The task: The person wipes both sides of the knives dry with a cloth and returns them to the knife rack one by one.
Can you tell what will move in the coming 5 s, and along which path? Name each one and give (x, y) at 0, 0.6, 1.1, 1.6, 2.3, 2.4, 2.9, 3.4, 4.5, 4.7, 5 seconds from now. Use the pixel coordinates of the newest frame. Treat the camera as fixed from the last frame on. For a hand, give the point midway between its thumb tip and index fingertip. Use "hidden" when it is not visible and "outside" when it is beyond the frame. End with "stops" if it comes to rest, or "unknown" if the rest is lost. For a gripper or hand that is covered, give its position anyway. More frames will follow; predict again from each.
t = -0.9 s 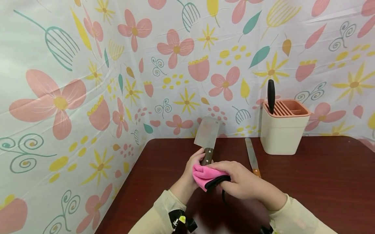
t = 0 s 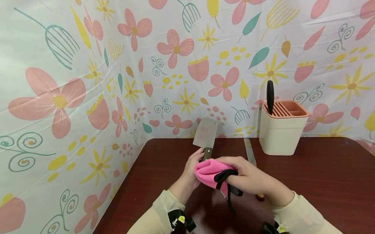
pink cloth with black trim: (214, 174) (219, 155) (216, 158) (213, 164) (211, 171) (211, 172) (210, 178) (209, 181) (209, 182) (211, 180) (213, 178)
left hand: (210, 151) (219, 152) (218, 154) (215, 155) (211, 154) (211, 153) (209, 153) (208, 152) (214, 158) (215, 157) (214, 152)
right hand: (220, 171) (228, 154) (225, 157) (222, 164) (220, 171) (220, 173) (218, 178) (215, 180) (215, 182) (216, 180) (217, 177)

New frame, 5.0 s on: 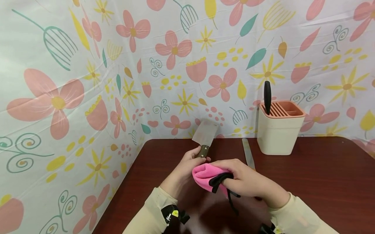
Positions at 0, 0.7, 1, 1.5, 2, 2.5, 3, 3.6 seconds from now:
cleaver with dark wooden handle: (205, 141) (210, 144) (209, 139) (211, 146) (217, 139) (229, 125) (248, 97) (274, 82)
pink cloth with black trim: (211, 177) (243, 168) (282, 176) (314, 191) (317, 193) (334, 200) stops
left hand: (212, 152) (205, 149) (202, 145) (201, 142) (204, 127) (220, 100) (245, 65) (277, 50)
right hand: (215, 176) (253, 169) (292, 174) (323, 191) (321, 189) (318, 146) (306, 117) (301, 119)

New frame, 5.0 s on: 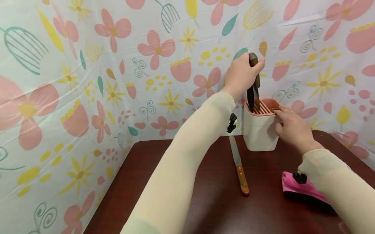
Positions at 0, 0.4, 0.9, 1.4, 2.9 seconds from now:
cleaver with dark wooden handle: (257, 90) (257, 96) (258, 97) (260, 96) (262, 100)
left hand: (264, 65) (264, 81) (266, 83) (270, 93) (269, 94)

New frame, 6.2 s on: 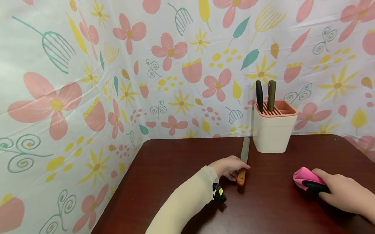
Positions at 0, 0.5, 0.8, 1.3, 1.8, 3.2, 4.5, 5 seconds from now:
pink cloth with black trim: (309, 181) (314, 164) (299, 138) (247, 101) (226, 113) (224, 140) (226, 148) (235, 142)
long knife with orange wooden handle: (244, 161) (241, 162) (236, 160) (230, 146) (225, 145) (227, 152) (225, 164) (224, 151)
left hand: (253, 168) (251, 168) (246, 165) (241, 151) (238, 151) (238, 153) (236, 155) (235, 152)
right hand: (320, 184) (326, 165) (309, 139) (254, 99) (236, 111) (235, 140) (236, 149) (242, 140)

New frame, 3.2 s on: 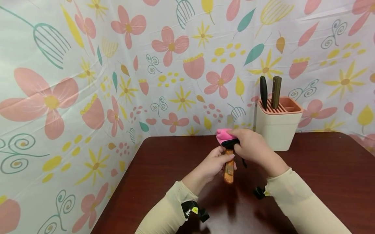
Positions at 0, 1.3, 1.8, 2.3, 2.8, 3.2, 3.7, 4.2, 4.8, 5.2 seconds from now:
pink cloth with black trim: (227, 138) (230, 147) (239, 141) (235, 116) (225, 111) (221, 117) (221, 125) (222, 138) (224, 144) (227, 147)
long knife with orange wooden handle: (230, 151) (228, 163) (227, 150) (227, 146) (228, 146) (227, 146) (226, 146) (226, 152) (226, 161) (227, 164)
right hand: (238, 139) (240, 148) (246, 139) (244, 115) (234, 111) (231, 116) (229, 124) (232, 136) (232, 145) (234, 146)

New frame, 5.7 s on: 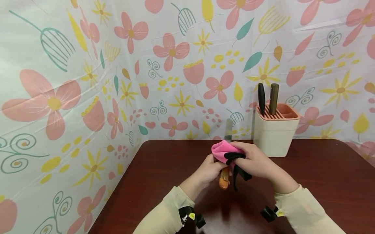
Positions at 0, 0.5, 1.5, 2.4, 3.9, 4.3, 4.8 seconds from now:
pink cloth with black trim: (227, 153) (232, 150) (225, 108) (221, 122) (223, 148) (225, 149) (228, 150)
long knife with orange wooden handle: (224, 169) (224, 167) (225, 148) (225, 149) (224, 164) stops
left hand: (238, 161) (236, 156) (237, 155) (236, 156) (236, 158) (235, 157) (232, 155)
right hand: (235, 154) (239, 148) (234, 107) (230, 120) (231, 147) (232, 148) (234, 149)

